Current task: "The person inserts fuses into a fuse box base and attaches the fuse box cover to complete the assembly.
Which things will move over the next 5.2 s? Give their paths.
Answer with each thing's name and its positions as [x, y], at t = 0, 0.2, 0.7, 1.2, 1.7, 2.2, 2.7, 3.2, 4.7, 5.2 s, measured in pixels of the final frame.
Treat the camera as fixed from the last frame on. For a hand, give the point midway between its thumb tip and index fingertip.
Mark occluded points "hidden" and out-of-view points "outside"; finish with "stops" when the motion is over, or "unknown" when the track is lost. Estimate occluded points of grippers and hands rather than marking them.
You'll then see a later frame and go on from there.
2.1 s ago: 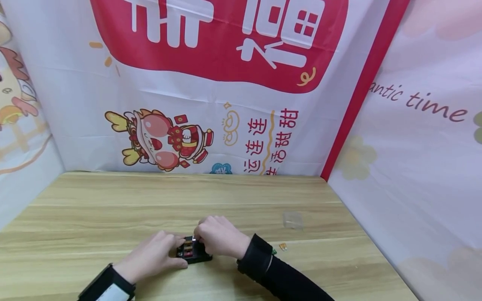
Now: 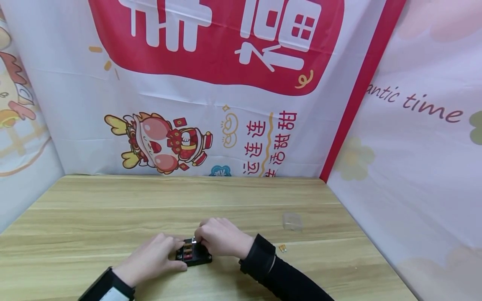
green blade fuse: [273, 253] [273, 253] [273, 253] [273, 253] [273, 253] [273, 253] [273, 253] [270, 252] [266, 247] [265, 243]
right hand: [197, 241] [199, 240] [201, 236] [201, 236] [227, 233] [246, 234] [266, 245] [267, 254] [268, 247] [268, 241]

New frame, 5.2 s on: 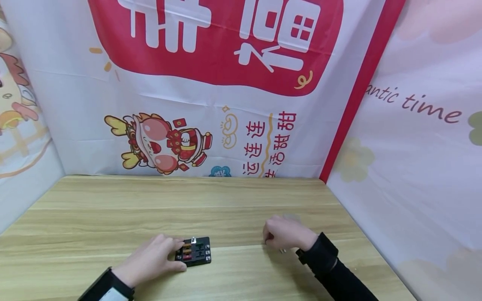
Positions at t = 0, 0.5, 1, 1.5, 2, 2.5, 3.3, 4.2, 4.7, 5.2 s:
green blade fuse: [264, 243] [262, 240] [259, 237] [256, 237] [253, 234] [251, 233] [246, 233] [234, 236] [223, 237] [213, 237]
right hand: [267, 241] [264, 239] [258, 236] [255, 233] [250, 234] [248, 234] [243, 234] [231, 237] [220, 239] [209, 238]

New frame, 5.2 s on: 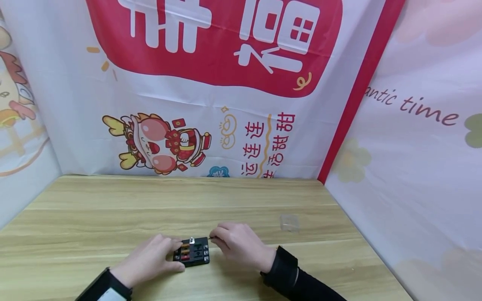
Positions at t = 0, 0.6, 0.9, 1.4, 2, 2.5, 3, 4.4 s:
green blade fuse: [212, 238] [203, 238] [199, 241] [198, 247] [197, 248] [198, 248] [196, 249] hidden
right hand: [208, 239] [201, 238] [197, 240] [195, 246] stops

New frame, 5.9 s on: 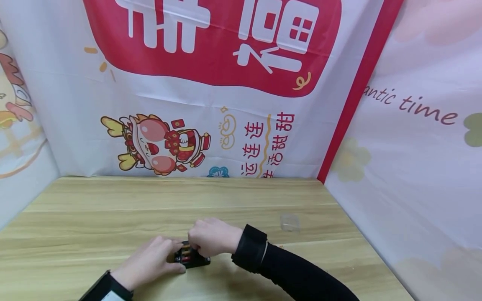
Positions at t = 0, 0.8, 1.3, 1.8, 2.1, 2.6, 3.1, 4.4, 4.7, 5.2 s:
right hand: [198, 246] [195, 249] [195, 249] [195, 250] [195, 250] [197, 250] [205, 244] [249, 233] [262, 236] [274, 238]

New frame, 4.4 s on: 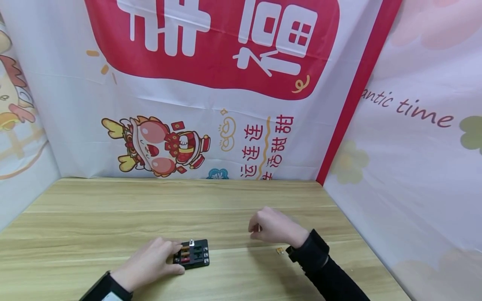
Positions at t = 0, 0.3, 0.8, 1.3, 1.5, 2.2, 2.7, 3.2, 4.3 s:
right hand: [248, 234] [262, 237] [273, 239] [275, 243] [275, 244] stops

